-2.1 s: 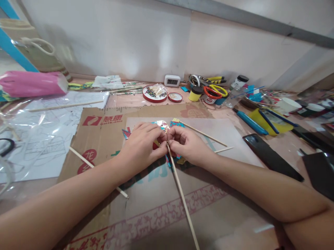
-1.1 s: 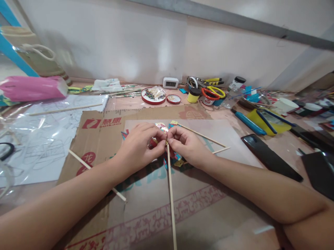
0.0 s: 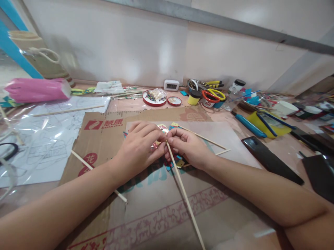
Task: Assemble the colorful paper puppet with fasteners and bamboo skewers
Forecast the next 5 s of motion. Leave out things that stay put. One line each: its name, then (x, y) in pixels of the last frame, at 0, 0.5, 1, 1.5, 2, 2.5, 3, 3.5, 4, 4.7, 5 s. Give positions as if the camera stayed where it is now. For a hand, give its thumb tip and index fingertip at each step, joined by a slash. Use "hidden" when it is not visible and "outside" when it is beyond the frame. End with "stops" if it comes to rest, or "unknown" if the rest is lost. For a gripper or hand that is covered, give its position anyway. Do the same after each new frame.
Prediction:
colorful paper puppet: (161, 144) (161, 146) (163, 145) (165, 143) (165, 143) (163, 145) (162, 145) (164, 144) (150, 150) (171, 154) (171, 154)
long bamboo skewer: (185, 194) (186, 196) (190, 195) (196, 186) (197, 186) (196, 184) stops
long bamboo skewer: (97, 175) (97, 175) (97, 175) (97, 175) (97, 175) (97, 175) (97, 175) (97, 175) (94, 186) (103, 141) (92, 126)
left hand: (165, 142)/(163, 142) (167, 143)/(165, 144) (167, 141)/(169, 140) (167, 144)/(167, 143) (169, 146)/(168, 147) (167, 142)/(167, 142) (164, 143)/(163, 145) (161, 143)/(159, 145) (112, 181)/(116, 181) (152, 132)/(152, 131) (135, 120)/(135, 121)
right hand: (166, 138)/(168, 142) (164, 141)/(170, 142) (167, 139)/(170, 143) (166, 142)/(168, 144) (165, 145)/(169, 144) (167, 138)/(171, 140) (165, 141)/(170, 143) (169, 136)/(171, 136) (170, 140)/(170, 139) (195, 122)/(195, 120) (203, 154)/(197, 151)

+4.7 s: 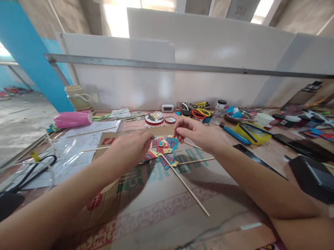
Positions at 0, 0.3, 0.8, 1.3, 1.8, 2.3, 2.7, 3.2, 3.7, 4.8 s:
long bamboo skewer: (119, 145) (110, 139) (121, 143) (120, 141) (125, 146) (123, 145) (123, 145) (123, 144) (126, 144) (127, 144)
small red lid holding fasteners: (170, 120) (170, 120) (170, 120) (170, 120) (170, 120) (170, 120) (170, 120) (178, 130) (182, 134) (182, 135)
left hand: (149, 140)/(150, 141) (138, 134)/(138, 136) (143, 145)/(143, 143) (143, 143)/(140, 145) (147, 143)/(145, 143) stops
right hand: (176, 130)/(176, 130) (183, 151)/(181, 151) (179, 146)/(179, 148) (179, 145)/(178, 146) (177, 138)/(180, 141) (166, 131)/(168, 133) (171, 124)/(172, 121) (179, 133)/(181, 133) (184, 131)/(182, 131) (183, 134)/(180, 133)

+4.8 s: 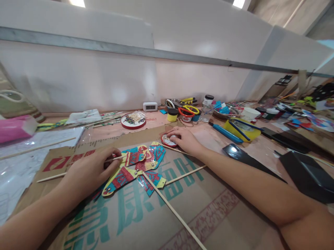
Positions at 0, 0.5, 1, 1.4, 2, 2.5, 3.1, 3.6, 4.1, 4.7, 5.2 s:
long bamboo skewer: (83, 168) (84, 168) (83, 168) (83, 169) (86, 164) (104, 170) (109, 172) (109, 173) stops
left hand: (120, 158)/(118, 158) (119, 159)/(118, 159) (120, 159)/(118, 159) (119, 159)/(119, 159) (120, 157)/(123, 155) (132, 170)/(136, 164) (133, 174)/(136, 170) (132, 172)/(135, 170) (132, 175)/(134, 172) (129, 172)/(131, 173) (132, 172)/(136, 166)
right hand: (170, 138)/(166, 137) (169, 137)/(167, 137) (168, 137)/(168, 138) (172, 134)/(169, 135) (153, 149)/(155, 148) (137, 167)/(138, 158) (138, 170)/(140, 167) (137, 171)/(141, 168) (136, 174)/(140, 169) (135, 170)/(138, 171) (133, 168)/(141, 172)

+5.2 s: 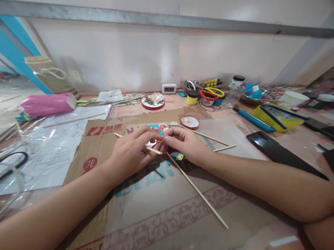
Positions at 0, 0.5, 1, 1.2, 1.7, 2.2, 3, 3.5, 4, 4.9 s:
long bamboo skewer: (138, 143) (135, 144) (136, 142) (137, 143) (140, 145) (140, 144) (143, 148) (138, 144) (138, 145) (133, 138)
left hand: (156, 143)/(159, 139) (156, 143)/(160, 141) (156, 143)/(156, 141) (155, 144)/(157, 143) (155, 149)/(159, 146) (155, 147)/(157, 148) (158, 150)/(158, 151) (153, 145)/(156, 145) (156, 147)/(158, 143) (156, 140)/(156, 141)
right hand: (160, 138)/(165, 143) (160, 140)/(165, 146) (160, 143)/(163, 142) (163, 144)/(162, 143) (165, 149)/(164, 149) (165, 148)/(165, 148) (163, 151)/(165, 150) (160, 144)/(163, 144) (163, 145)/(165, 143) (163, 144)/(168, 142)

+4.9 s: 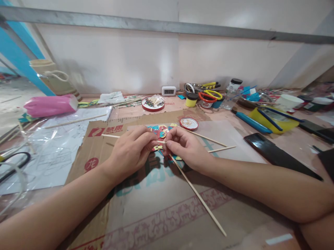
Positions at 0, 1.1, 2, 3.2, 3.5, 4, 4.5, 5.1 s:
colorful paper puppet: (161, 140) (164, 144) (154, 141) (158, 155) (160, 158) (163, 157) stops
long bamboo skewer: (197, 193) (197, 193) (197, 193) (213, 211) (198, 215) (192, 207) (195, 212) (195, 212)
long bamboo skewer: (134, 139) (164, 129) (205, 146) (196, 155) (200, 162) (199, 163) stops
left hand: (156, 141)/(157, 142) (157, 136)/(159, 131) (144, 138)/(139, 138) (156, 149)/(162, 133) (162, 140)/(161, 148) (160, 142)/(162, 147) (163, 144)/(160, 150) (161, 144)/(158, 151)
right hand: (163, 144)/(168, 142) (193, 113)/(196, 120) (164, 143)/(167, 142) (162, 148)/(165, 148) (161, 143)/(165, 143) stops

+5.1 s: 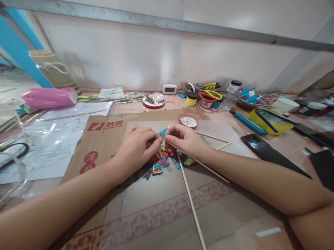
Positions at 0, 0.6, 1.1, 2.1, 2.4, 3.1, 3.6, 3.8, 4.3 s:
long bamboo skewer: (197, 161) (197, 162) (197, 162) (199, 164) (198, 165) (197, 179) (184, 195) stops

